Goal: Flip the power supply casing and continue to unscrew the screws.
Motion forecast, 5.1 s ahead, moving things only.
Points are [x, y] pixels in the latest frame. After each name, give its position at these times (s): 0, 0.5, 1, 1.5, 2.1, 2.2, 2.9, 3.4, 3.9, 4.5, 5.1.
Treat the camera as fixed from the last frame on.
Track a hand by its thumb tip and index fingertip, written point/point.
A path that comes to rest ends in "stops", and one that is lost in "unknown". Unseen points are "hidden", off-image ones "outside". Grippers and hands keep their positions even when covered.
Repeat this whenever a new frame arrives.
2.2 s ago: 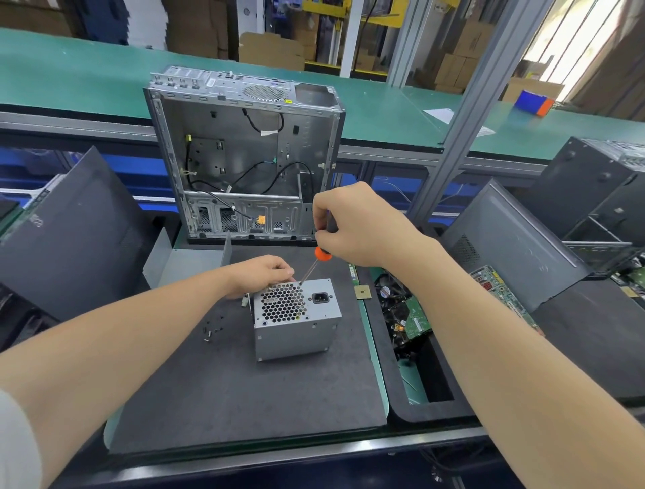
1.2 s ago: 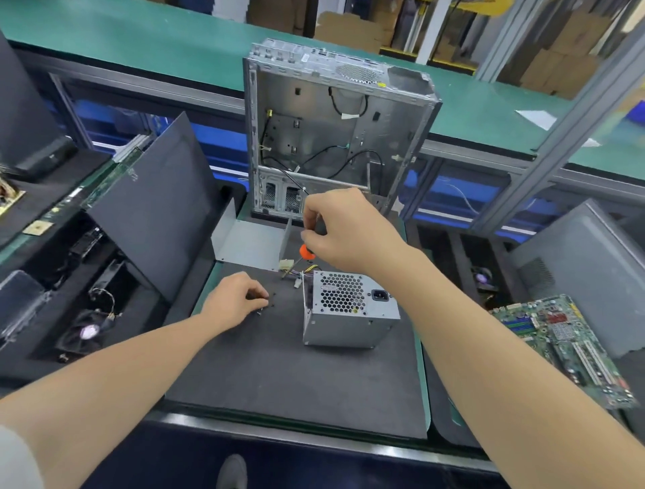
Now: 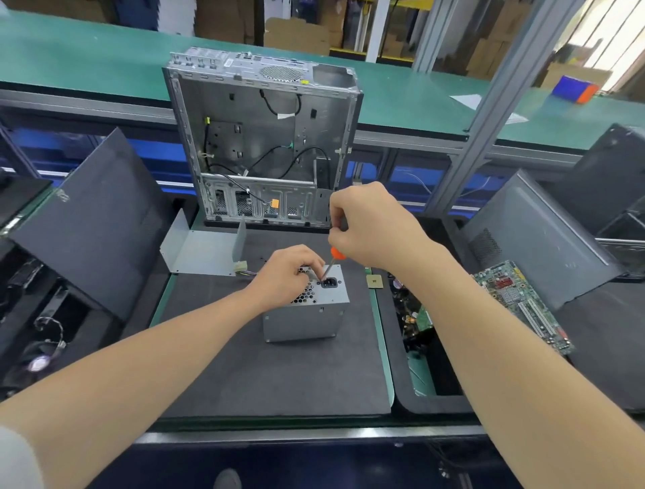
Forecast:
orange and black screwdriver: [337, 253] [336, 251] [330, 245] [330, 241] [322, 243] [321, 240] [320, 240] [329, 237] stops
left hand: [289, 278]/[320, 280] [291, 278]/[316, 281] [294, 280]/[316, 281] [330, 285]/[316, 281] [326, 281]/[311, 285] stops
right hand: [341, 228]/[340, 228] [339, 225]/[339, 224] [317, 227]/[336, 215] [328, 233]/[328, 227] [315, 201]/[325, 204] [316, 219]/[317, 222] [309, 212]/[318, 212] [307, 196]/[338, 197] [337, 229]/[327, 227] [326, 217]/[326, 211] [307, 198]/[338, 200]

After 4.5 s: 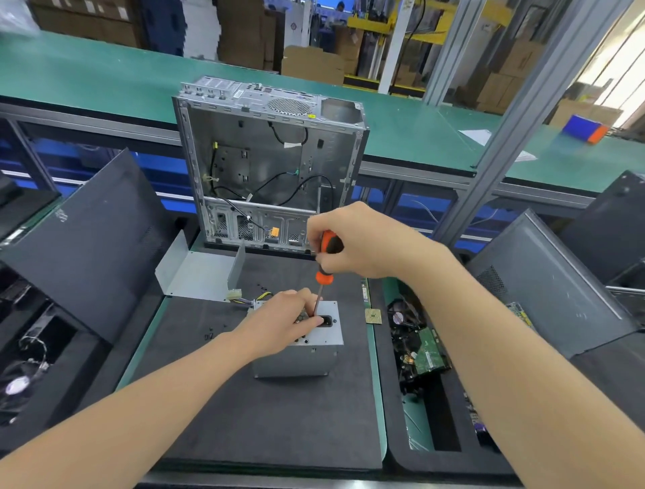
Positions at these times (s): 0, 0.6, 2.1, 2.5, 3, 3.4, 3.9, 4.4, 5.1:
left hand: [321, 320]/[309, 320] [320, 318]/[306, 321] [307, 326]/[311, 318] [303, 327]/[311, 317] [312, 315]/[308, 317] [306, 316]/[310, 318] [297, 317]/[309, 317] stops
right hand: [322, 257]/[322, 252] [304, 236]/[336, 241] [302, 243]/[314, 242] [313, 255]/[308, 243] [318, 250]/[317, 237] [321, 250]/[322, 238] [316, 256]/[316, 245] [319, 261]/[313, 254] [321, 254]/[323, 247]

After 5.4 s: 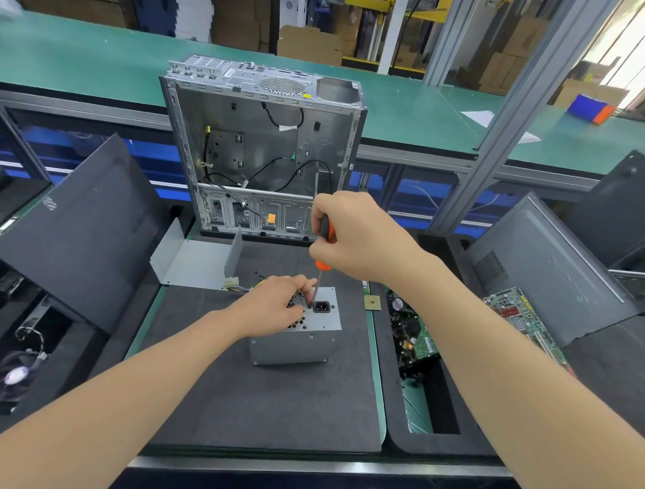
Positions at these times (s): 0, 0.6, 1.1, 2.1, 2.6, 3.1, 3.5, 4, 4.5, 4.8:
orange and black screwdriver: [322, 264] [324, 259] [312, 246] [337, 260] [351, 269] [350, 269] [351, 268] [350, 269] [341, 268] [350, 266]
left hand: [296, 304]/[308, 304] [309, 306]/[308, 303] [241, 277]/[238, 280] [314, 272]/[322, 272] [329, 292]/[332, 310] [319, 297]/[337, 310] [321, 294]/[340, 304] [326, 305]/[338, 308] [329, 308]/[339, 308] [334, 312]/[327, 313]
right hand: [318, 239]/[319, 232] [319, 233]/[321, 226] [311, 220]/[312, 215] [329, 236]/[332, 231] [348, 244]/[349, 240] [346, 245]/[347, 238] [347, 243]/[351, 238] [331, 232]/[361, 230] [348, 258]/[334, 254] [319, 224]/[366, 228]

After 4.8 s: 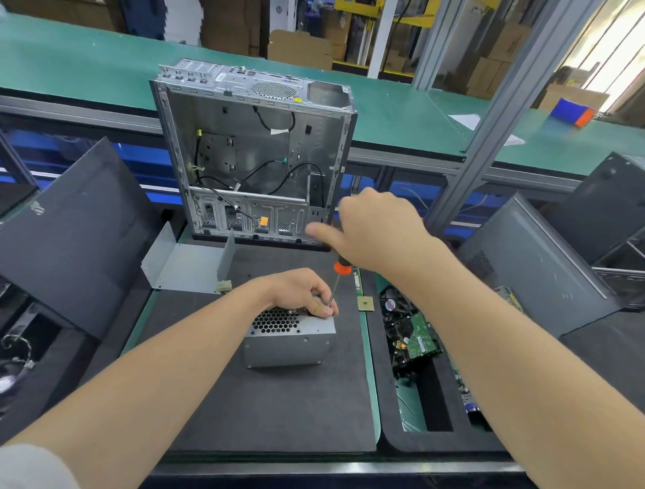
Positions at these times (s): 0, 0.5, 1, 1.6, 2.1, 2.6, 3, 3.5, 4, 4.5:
orange and black screwdriver: [343, 267] [328, 267] [338, 270] [341, 274] [341, 278] [342, 279] [341, 273] [344, 268] [342, 268] [348, 273]
left hand: [328, 314]/[321, 314] [329, 312]/[324, 311] [329, 318]/[325, 315] [319, 302]/[327, 308] [309, 306]/[326, 305] [318, 309]/[326, 306] [319, 304]/[328, 308] [332, 319]/[329, 316] stops
right hand: [311, 226]/[358, 230] [320, 257]/[316, 256] [322, 221]/[355, 231] [336, 261]/[338, 253] [330, 271]/[337, 270] [307, 258]/[351, 247] [351, 261]/[335, 263] [317, 226]/[358, 231] [353, 258]/[336, 253] [317, 223]/[366, 232]

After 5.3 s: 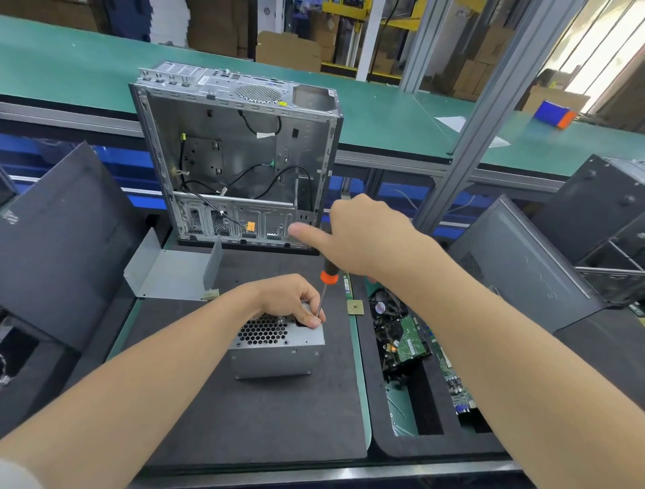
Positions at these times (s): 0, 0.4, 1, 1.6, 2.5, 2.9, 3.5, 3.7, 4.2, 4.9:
left hand: [317, 325]/[311, 320] [319, 325]/[314, 318] [310, 327]/[315, 322] [310, 323]/[318, 325] stops
right hand: [293, 224]/[350, 238] [333, 269]/[325, 263] [306, 245]/[327, 245] [294, 246]/[332, 249] [324, 252]/[323, 250] [324, 254]/[323, 251] [324, 252]/[323, 250] [325, 254]/[324, 251] [327, 251]/[326, 250] [330, 251]/[330, 249]

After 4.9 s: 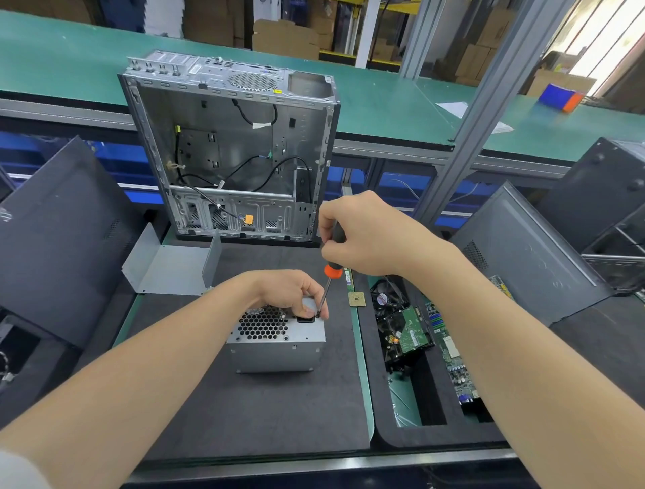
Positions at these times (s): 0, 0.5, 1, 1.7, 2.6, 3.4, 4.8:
left hand: [311, 315]/[323, 317] [310, 314]/[320, 319] [310, 314]/[322, 318] [310, 315]/[320, 318] [320, 305]/[316, 314] stops
right hand: [328, 242]/[328, 240] [328, 241]/[327, 240] [330, 241]/[332, 240] [328, 239]/[332, 238] [335, 235]/[339, 234] [338, 233]/[345, 233] [343, 233]/[350, 235]

